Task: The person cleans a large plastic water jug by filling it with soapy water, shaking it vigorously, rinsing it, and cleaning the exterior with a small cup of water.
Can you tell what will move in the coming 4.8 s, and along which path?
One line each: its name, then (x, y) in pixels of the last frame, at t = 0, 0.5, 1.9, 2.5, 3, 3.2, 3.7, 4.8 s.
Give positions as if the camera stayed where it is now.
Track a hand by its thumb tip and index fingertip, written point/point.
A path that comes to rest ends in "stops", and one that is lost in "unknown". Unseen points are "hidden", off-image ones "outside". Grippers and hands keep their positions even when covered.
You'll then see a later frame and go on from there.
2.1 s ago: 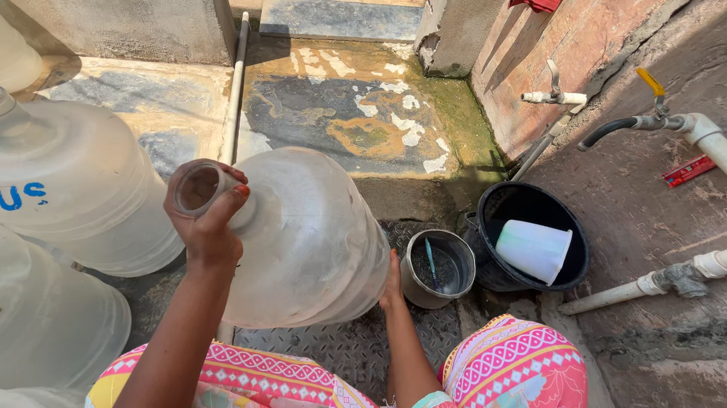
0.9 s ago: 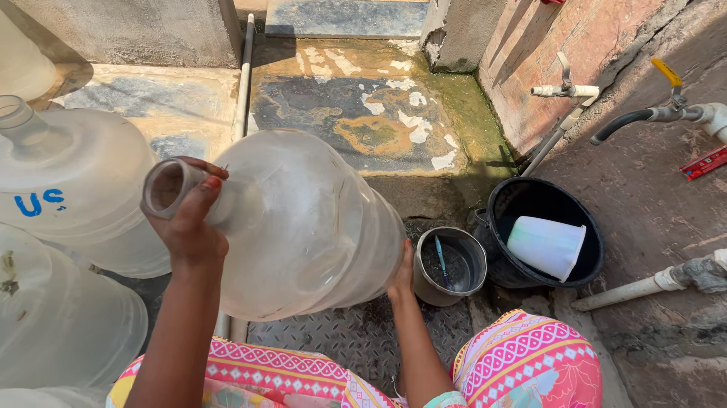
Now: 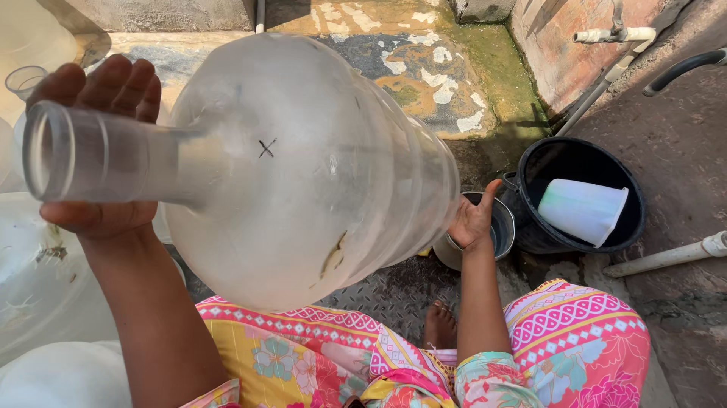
large translucent plastic water jug: (301, 176) (274, 196) (294, 161) (300, 175) (296, 181) (318, 173) (288, 171) (297, 168)
left hand: (81, 219)/(94, 107) (164, 185)/(148, 150) (109, 174)/(106, 136) (145, 192)/(143, 166) (115, 242)/(125, 185) (198, 161)/(197, 123) (88, 164)/(74, 113) (150, 209)/(143, 172)
right hand: (498, 187)/(435, 185) (475, 186)/(448, 165) (507, 182)/(465, 166) (477, 200)/(453, 174) (500, 198)/(464, 164) (450, 199)/(431, 186) (504, 192)/(448, 174) (504, 197)/(475, 163)

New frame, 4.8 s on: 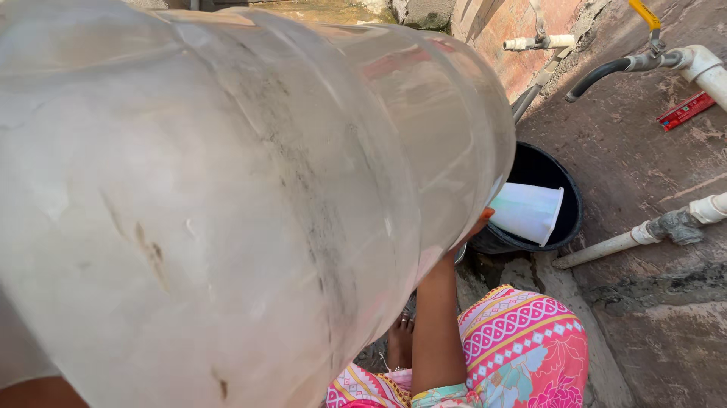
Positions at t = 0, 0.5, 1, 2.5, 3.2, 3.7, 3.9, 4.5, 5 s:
large translucent plastic water jug: (250, 187) (252, 204) (277, 232) (240, 166) (258, 194) (247, 194) (268, 187) (261, 195) (262, 229)
left hand: (67, 248)/(58, 205) (107, 222)/(104, 186) (160, 155)/(150, 137) (9, 244)/outside (61, 230)/(47, 190) (103, 199)/(98, 172) (132, 166)/(128, 151) (70, 178)/(57, 128) (12, 276)/outside
right hand: (471, 203)/(441, 169) (434, 205)/(395, 199) (381, 218)/(363, 220) (472, 199)/(415, 187) (461, 214)/(444, 187) (463, 204)/(441, 176) (412, 201)/(404, 199) (419, 199)/(398, 195) (462, 205)/(434, 179)

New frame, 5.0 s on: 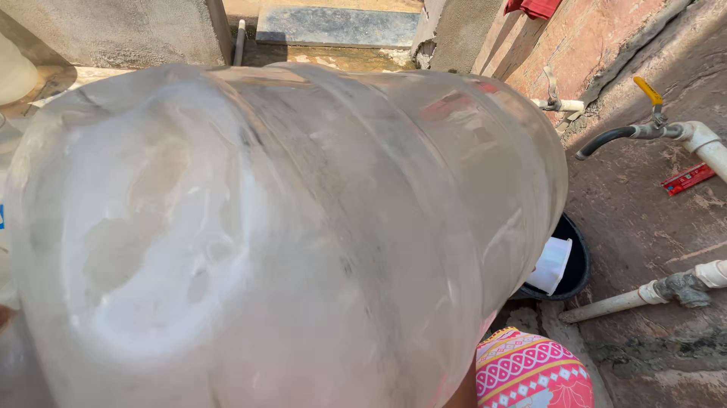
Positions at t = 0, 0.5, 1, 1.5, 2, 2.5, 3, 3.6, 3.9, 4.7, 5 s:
large translucent plastic water jug: (290, 227) (281, 215) (285, 225) (293, 206) (281, 192) (269, 186) (249, 183) (265, 211) (294, 214) (297, 230) (307, 87)
left hand: (90, 240)/(77, 193) (131, 227)/(122, 187) (183, 174)/(177, 144) (176, 132)/(173, 115) (125, 173)/(126, 148) (110, 193)/(113, 163) (73, 203)/(70, 162) (131, 184)/(118, 155) (180, 161)/(170, 138) (150, 157)/(148, 153) (107, 154)/(139, 144)
right hand: (477, 225)/(451, 198) (481, 227)/(449, 201) (410, 241)/(381, 240) (407, 223)/(389, 222) (434, 232)/(420, 212) (461, 229)/(442, 202) (494, 215)/(436, 201) (486, 236)/(456, 202) (411, 230)/(398, 227) (408, 210)/(401, 225) (520, 116)/(536, 54)

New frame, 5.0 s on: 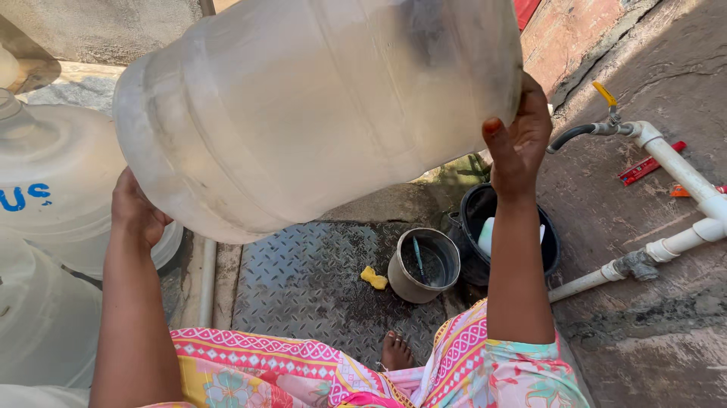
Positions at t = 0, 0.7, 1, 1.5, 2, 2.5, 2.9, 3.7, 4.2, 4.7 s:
large translucent plastic water jug: (318, 108) (351, 198) (364, 101) (344, 211) (370, 121) (337, 224) (325, 113) (341, 209) (344, 139) (335, 203)
left hand: (133, 163)/(159, 155) (207, 181)/(205, 202) (134, 146)/(132, 144) (201, 168)/(203, 197) (143, 154)/(150, 156) (193, 176)/(191, 206) (101, 152)/(100, 145) (195, 182)/(197, 199) (134, 158)/(139, 159) (183, 180)/(182, 190)
right hand: (494, 133)/(506, 85) (449, 161)/(449, 169) (574, 153)/(532, 126) (448, 172)/(447, 187) (566, 167)/(534, 134) (438, 187)/(441, 204) (527, 164)/(496, 138) (444, 184)/(447, 195) (525, 164)/(506, 147) (444, 181)/(448, 187)

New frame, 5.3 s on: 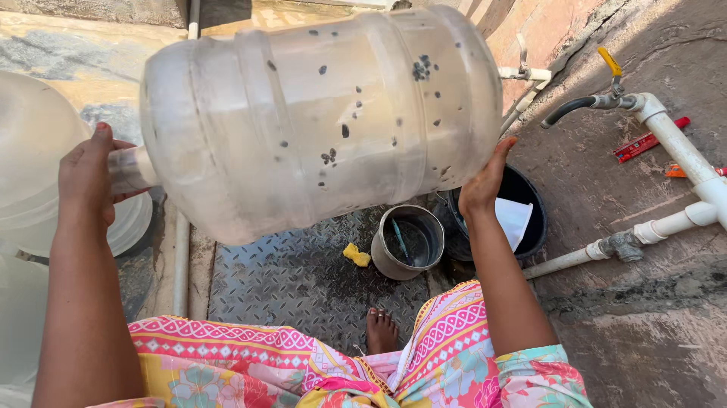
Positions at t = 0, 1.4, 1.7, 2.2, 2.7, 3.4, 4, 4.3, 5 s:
large translucent plastic water jug: (316, 125) (328, 189) (355, 109) (324, 193) (349, 95) (324, 217) (323, 117) (322, 230) (318, 118)
left hand: (101, 133)/(121, 150) (167, 159)/(164, 171) (73, 141)/(84, 134) (161, 154)/(164, 197) (88, 129)/(92, 120) (173, 174)/(171, 200) (95, 126)/(105, 137) (173, 181)/(173, 222) (108, 135)/(114, 147)
right hand: (505, 144)/(478, 127) (440, 152)/(443, 173) (582, 155)/(547, 107) (443, 157)/(442, 173) (594, 148)/(546, 107) (424, 171)/(436, 197) (507, 142)/(486, 123) (417, 178)/(430, 199) (512, 147)/(494, 129)

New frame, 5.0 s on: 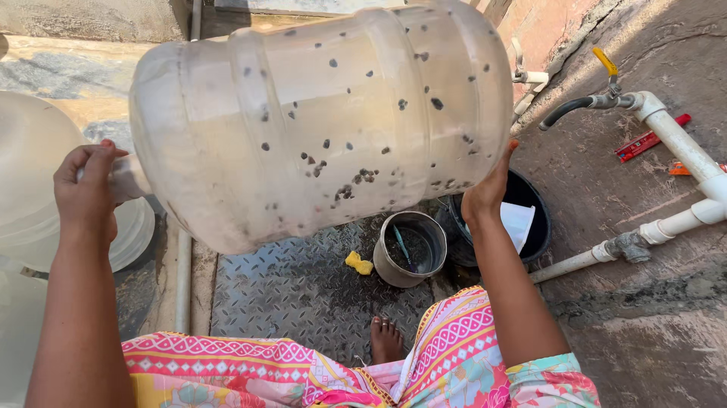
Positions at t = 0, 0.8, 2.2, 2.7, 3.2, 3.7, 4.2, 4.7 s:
large translucent plastic water jug: (316, 127) (333, 124) (321, 186) (313, 103) (314, 170) (310, 105) (308, 152) (303, 118)
left hand: (108, 151)/(116, 162) (103, 153)/(110, 157) (136, 160)/(154, 177) (52, 152)/(61, 138) (85, 149)/(124, 171) (70, 152)/(75, 143) (88, 146)/(121, 167) (89, 154)/(94, 152)
right hand: (513, 148)/(494, 131) (529, 146)/(501, 120) (454, 155)/(439, 163) (548, 154)/(508, 120) (488, 149)/(456, 140) (541, 148)/(492, 123) (497, 146)/(453, 135) (505, 149)/(484, 123)

